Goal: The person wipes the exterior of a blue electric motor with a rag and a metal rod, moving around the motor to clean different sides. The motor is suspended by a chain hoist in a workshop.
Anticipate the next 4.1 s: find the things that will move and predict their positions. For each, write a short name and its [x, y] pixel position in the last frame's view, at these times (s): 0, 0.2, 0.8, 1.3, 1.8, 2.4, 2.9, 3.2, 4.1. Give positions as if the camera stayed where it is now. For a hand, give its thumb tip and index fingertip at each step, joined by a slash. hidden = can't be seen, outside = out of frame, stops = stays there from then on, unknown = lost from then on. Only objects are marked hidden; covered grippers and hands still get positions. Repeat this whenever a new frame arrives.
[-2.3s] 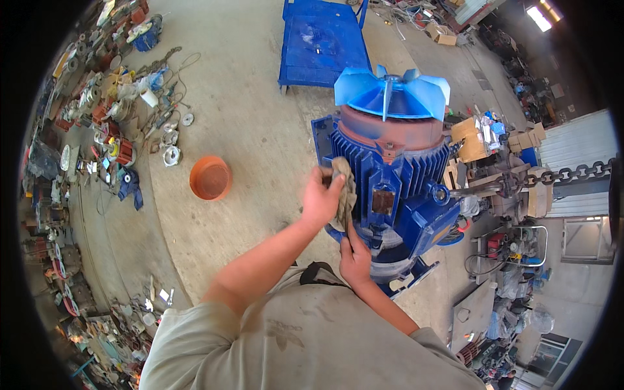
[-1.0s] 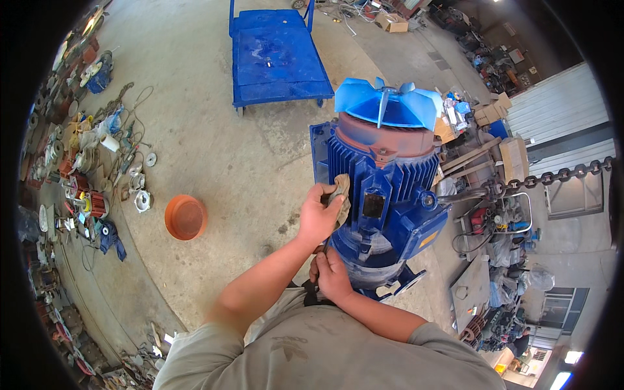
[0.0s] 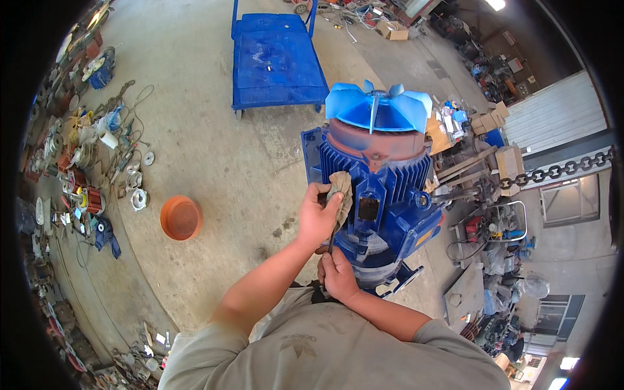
dirty beige rag: [340, 195] [337, 195] [324, 185] [314, 187] [314, 199] [307, 183] [317, 198] [313, 192] [241, 223]
metal rod with loop handle: [329, 250] [326, 248] hidden hidden hidden [295, 269] [294, 270] [301, 258] hidden
left hand: [340, 196]/[332, 193] [335, 195]/[327, 192] [321, 190]/[311, 189] [309, 199]/[300, 198] [307, 204]/[299, 201] [304, 191]/[296, 188] [312, 189]/[304, 186] [314, 192]/[305, 191] [225, 202]/[233, 200]
right hand: [324, 255]/[317, 256] [320, 253]/[314, 254] [309, 251]/[306, 257] [310, 257]/[307, 261] [300, 260]/[296, 265] [292, 247]/[288, 253] [292, 241]/[287, 247] [295, 243]/[291, 250] outside/[254, 368]

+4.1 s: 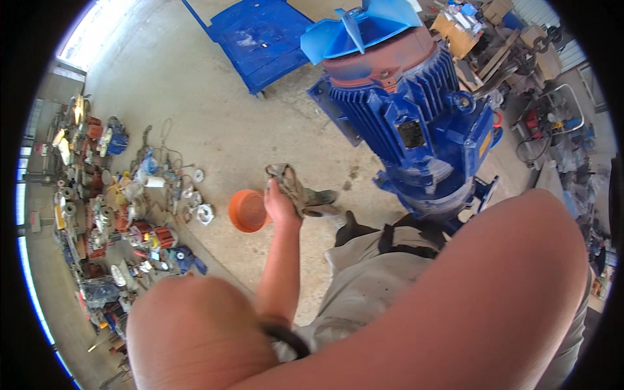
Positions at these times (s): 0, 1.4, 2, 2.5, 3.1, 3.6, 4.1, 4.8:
dirty beige rag: [295, 191] [348, 241] [322, 200] [352, 175] [362, 199] [341, 289] [342, 293] [413, 307]
metal rod with loop handle: hidden [325, 257] [305, 184] [247, 145] [240, 132] [348, 272] [379, 323] [412, 330]
left hand: [272, 178]/[279, 173] [349, 242]/[349, 224] [333, 194]/[325, 181] [295, 107]/[316, 96] [303, 114]/[304, 108] [358, 280]/[348, 271] [347, 285]/[347, 279] [415, 313]/[428, 297]
right hand: [296, 366]/[285, 342] [351, 252]/[335, 231] [329, 202]/[316, 186] [346, 188]/[351, 176] [366, 203]/[368, 186] [324, 298]/[341, 275] [370, 328]/[382, 318] [390, 344]/[396, 334]

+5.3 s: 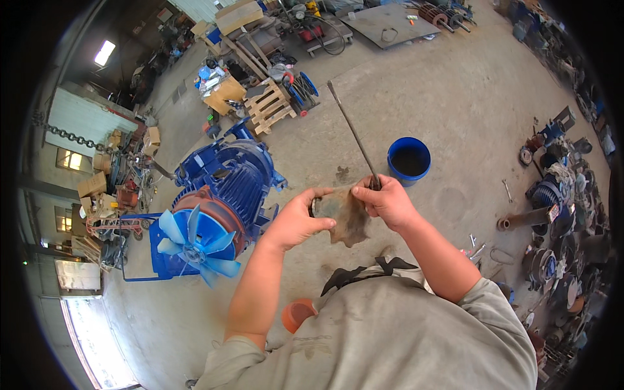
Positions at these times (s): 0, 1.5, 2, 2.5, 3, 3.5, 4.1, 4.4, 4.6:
dirty beige rag: [343, 214] [309, 218] [288, 223] [285, 225] [279, 209] [269, 241] [286, 221] [296, 199] [306, 194]
metal rod with loop handle: [363, 151] [357, 221] [317, 225] [308, 221] [280, 218] [276, 249] [322, 244] [315, 247] [314, 261]
left hand: [333, 219]/[332, 195] [285, 210]/[294, 203] [271, 219]/[272, 216] [269, 220]/[269, 222] [272, 217]/[282, 215] [265, 240]/[274, 242] [285, 220]/[286, 218] [310, 200]/[298, 199] [322, 215]/[307, 214]
right hand: [356, 189]/[363, 194] [377, 217]/[373, 229] [331, 225]/[325, 235] [309, 220]/[305, 231] [277, 222]/[278, 232] [274, 243]/[269, 247] [309, 205]/[316, 210] [296, 193]/[302, 199] [308, 173]/[312, 182]

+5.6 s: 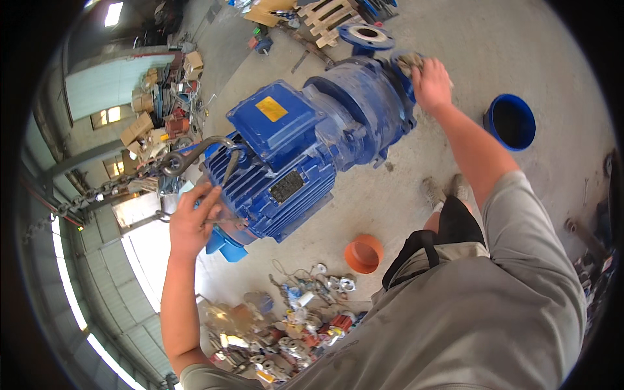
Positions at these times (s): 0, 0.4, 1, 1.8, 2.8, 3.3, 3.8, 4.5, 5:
dirty beige rag: [409, 66] [399, 158] [331, 195] [337, 182] [349, 188] [354, 201] [380, 189] [393, 213] [355, 203]
metal rod with loop handle: [213, 200] [222, 209] [218, 191] [220, 200] [224, 199] [221, 202] [224, 196] [235, 187] [238, 189]
blue electric motor with fan and pump: [297, 151] [295, 148] [281, 157] [280, 168] [288, 169] [287, 168] [290, 168] [295, 162] [294, 165]
left hand: [217, 208]/[218, 189] [230, 198]/[239, 178] [229, 187]/[236, 163] [232, 198]/[239, 172] [237, 196]/[240, 171] [234, 196]/[239, 171] [235, 193]/[244, 167] [243, 191]/[249, 165] [246, 191]/[249, 165]
right hand: [413, 68]/[421, 63] [405, 143]/[410, 140] [331, 203]/[324, 197] [341, 192]/[337, 189] [349, 195]/[343, 193] [346, 196]/[345, 188] [381, 181]/[377, 185] [388, 214]/[393, 211] [360, 219]/[363, 213]

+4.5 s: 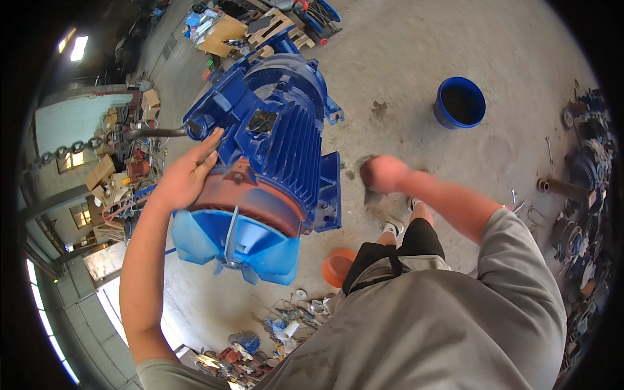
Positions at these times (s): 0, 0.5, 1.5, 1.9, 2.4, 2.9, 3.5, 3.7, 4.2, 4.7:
dirty beige rag: [371, 183] [332, 177] [356, 217] [348, 195] [351, 197] [354, 198] [355, 201] [390, 174] [348, 209] [345, 202]
metal rod with loop handle: [205, 156] [208, 157] [216, 148] [213, 151] stops
blue electric motor with fan and pump: [263, 151] [262, 154] [259, 168] [261, 165] [264, 160] stops
right hand: [367, 184]/[372, 182] [340, 191]/[341, 188] [355, 216]/[368, 209] [344, 202]/[348, 188] [338, 194]/[345, 185] [337, 186]/[347, 186] [365, 206]/[373, 201] [389, 159]/[378, 165] [366, 233]/[366, 223] [365, 216]/[360, 209]

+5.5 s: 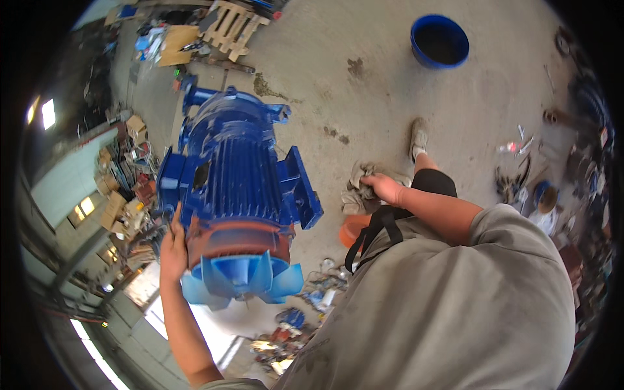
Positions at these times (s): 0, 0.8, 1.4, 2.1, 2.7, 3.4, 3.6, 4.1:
dirty beige rag: [361, 187] [314, 191] [297, 139] [286, 137] [311, 164] [279, 137] [277, 142] [279, 124]
blue electric motor with fan and pump: [234, 190] [212, 200] [219, 188] [227, 186] [222, 179] [218, 189] [218, 186] [212, 193]
left hand: [179, 225]/[179, 209] [143, 240]/[151, 242] [155, 220]/[167, 224] [159, 199]/[177, 216] [153, 207]/[158, 210] [144, 211]/[154, 212] [142, 207]/[153, 208] [135, 205]/[147, 205]
right hand: [356, 180]/[350, 186] [322, 195]/[311, 203] [292, 139]/[282, 139] [306, 181]/[292, 170] [313, 171]/[302, 168] [272, 146]/[276, 152] [273, 151]/[271, 157] [275, 120]/[270, 110]

